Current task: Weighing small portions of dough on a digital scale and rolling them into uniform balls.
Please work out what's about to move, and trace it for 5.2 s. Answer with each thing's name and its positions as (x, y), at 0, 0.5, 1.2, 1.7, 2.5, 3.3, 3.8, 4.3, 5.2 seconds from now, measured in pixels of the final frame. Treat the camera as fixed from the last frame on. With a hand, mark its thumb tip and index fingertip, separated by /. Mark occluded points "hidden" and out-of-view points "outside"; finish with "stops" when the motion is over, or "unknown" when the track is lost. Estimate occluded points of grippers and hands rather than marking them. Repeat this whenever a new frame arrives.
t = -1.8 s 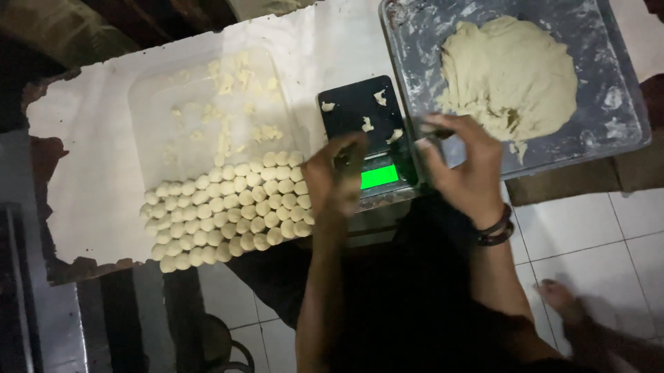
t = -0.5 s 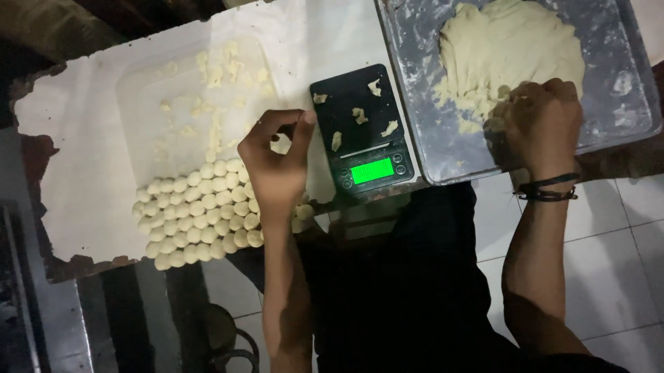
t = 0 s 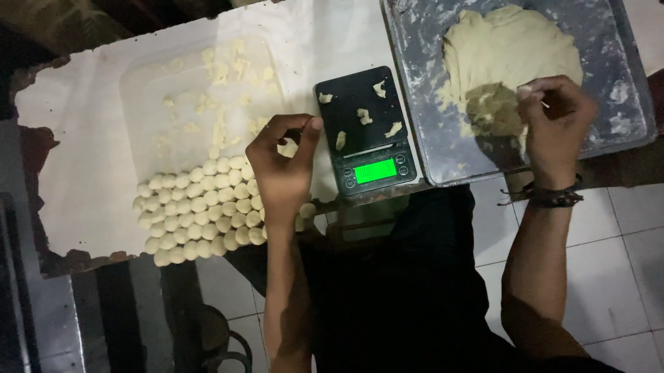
tiny dough scrap: hidden (372, 126) (366, 133) (363, 140) stops
left hand: (316, 119)/(317, 122) (343, 118)/(340, 113) (331, 128)/(330, 124) (328, 129)/(324, 125) (330, 131)/(329, 128) (301, 168)/(302, 169) (299, 166)/(300, 164) (298, 169)/(298, 159) (326, 175)/(321, 168)
right hand: (521, 90)/(516, 94) (374, 125)/(377, 131) (370, 136)/(363, 135) (445, 89)/(442, 85) (519, 123)/(525, 104) (440, 132)/(452, 131) (424, 115)/(421, 108) (326, 105)/(321, 97) (379, 96)/(380, 92)

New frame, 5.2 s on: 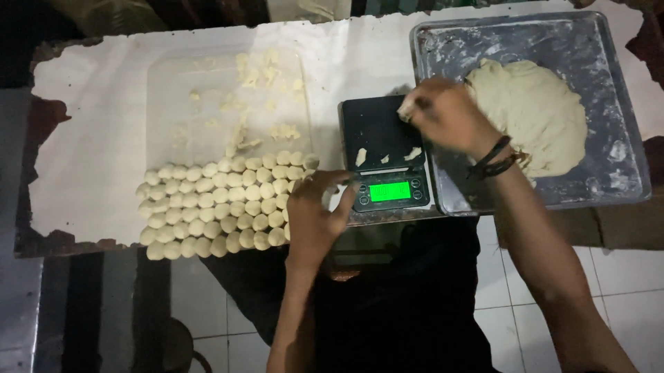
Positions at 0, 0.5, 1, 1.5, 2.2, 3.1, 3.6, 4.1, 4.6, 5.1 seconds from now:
small dough scrap: (405, 110) (399, 114) (423, 135) hidden hidden hidden hidden hidden hidden hidden
small dough scrap: (361, 156) (362, 153) (374, 149) (388, 145) hidden hidden hidden hidden hidden hidden
small round dough ball: hidden hidden hidden hidden (399, 183) hidden hidden hidden (399, 145) (399, 145)
left hand: (358, 181)/(353, 175) (366, 157)/(364, 151) (383, 158)/(386, 147) (391, 156)/(392, 142) (388, 181)/(392, 177) (316, 231)/(368, 184) (359, 295)/(364, 211) (282, 228)/(324, 172) (277, 219)/(305, 194) (297, 245)/(299, 254)
right hand: (409, 119)/(410, 115) (401, 123)/(407, 110) (427, 146)/(427, 137) (418, 157)/(422, 145) (395, 213)/(400, 187) outside/(325, 275) (356, 331)/(340, 256) (373, 294)/(356, 247) (417, 133)/(417, 126) (635, 158)/(586, 144)

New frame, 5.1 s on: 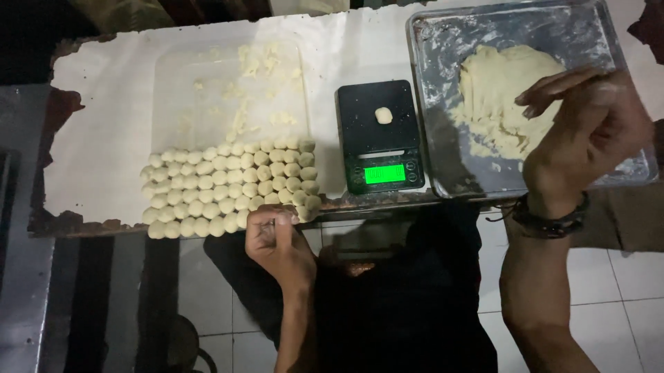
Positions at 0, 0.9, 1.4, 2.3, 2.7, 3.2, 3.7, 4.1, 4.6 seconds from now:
small round dough ball: (383, 115) (383, 115) (362, 119) (390, 143) (416, 143) (408, 146) (379, 117) stops
left hand: (282, 212)/(284, 222) (277, 221)/(287, 230) (204, 269)/(220, 271) (389, 152)/(376, 146) (408, 159)/(407, 149) (395, 163)/(393, 160) (344, 163)/(358, 161) (340, 173)/(348, 166) (368, 169)/(359, 171)
right hand: (596, 93)/(557, 94) (407, 102)/(408, 88) (368, 106)/(373, 85) (393, 148)/(389, 128) (408, 157)/(408, 139) (403, 156)/(405, 137) (380, 122)/(391, 106) (384, 116)/(376, 111) (391, 133)/(381, 121)

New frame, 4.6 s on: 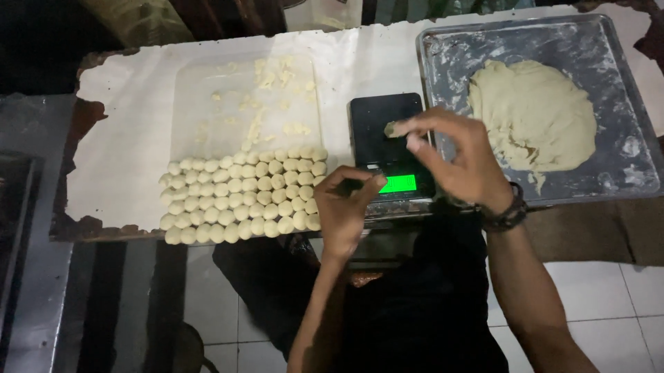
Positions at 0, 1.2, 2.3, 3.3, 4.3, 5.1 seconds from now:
small round dough ball: (394, 130) (394, 130) (394, 128) (372, 136) (387, 129) (395, 124)
left hand: (388, 176)/(379, 178) (403, 144)/(390, 129) (388, 128)/(392, 130) (374, 130)/(381, 132) (376, 159)/(365, 167) (401, 145)/(395, 113)
right hand: (411, 142)/(401, 130) (546, 103)/(544, 115) (516, 115)/(513, 95) (384, 140)/(387, 115) (396, 122)/(389, 120) (405, 148)/(402, 147)

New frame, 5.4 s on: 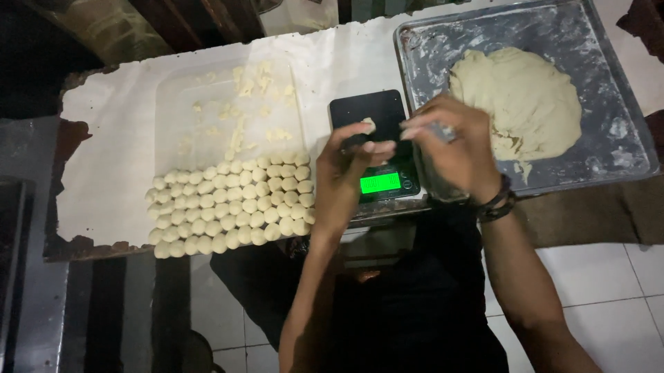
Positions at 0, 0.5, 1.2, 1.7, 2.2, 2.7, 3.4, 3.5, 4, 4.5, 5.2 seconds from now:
small round dough ball: (368, 125) (368, 125) (371, 126) (304, 114) hidden hidden hidden hidden hidden hidden hidden
torn lump of dough: hidden hidden hidden hidden hidden hidden hidden hidden (475, 151) (408, 144) (377, 121)
left hand: (369, 145)/(370, 124) (335, 158)/(335, 157) (374, 126)/(369, 125) (300, 110)/(305, 102) (298, 141)/(281, 120) (306, 141)/(299, 128) (480, 196)/(482, 194) (479, 196)/(481, 195) (475, 193)/(453, 180) (407, 150)/(406, 135) (371, 121)/(376, 115)
right hand: (408, 132)/(410, 134) (523, 88)/(522, 87) (528, 102)/(526, 100) (511, 106)/(505, 103) (532, 113)/(526, 112) (548, 115)/(549, 109) (517, 152)/(515, 140) (516, 151)/(512, 143) (486, 159)/(502, 121) (425, 166)/(434, 115) (499, 134)/(521, 106)

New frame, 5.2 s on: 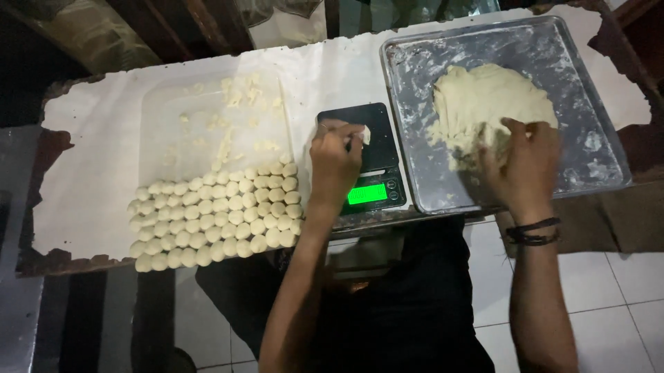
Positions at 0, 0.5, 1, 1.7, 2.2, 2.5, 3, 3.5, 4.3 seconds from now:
left hand: (358, 135)/(363, 129) (353, 138)/(360, 126) (363, 132)/(351, 125) (364, 136)/(365, 129) (354, 134)/(355, 118) (352, 123)/(354, 114) (352, 129)/(349, 129) (379, 150)/(377, 138) (359, 147)/(362, 128)
right hand: (481, 149)/(501, 122) (487, 156)/(497, 147) (499, 132)/(499, 143) (362, 150)/(375, 137) (469, 136)/(475, 129) (485, 155)/(493, 137) (498, 156)/(496, 142) (448, 147)/(441, 148) (393, 161)/(401, 148)

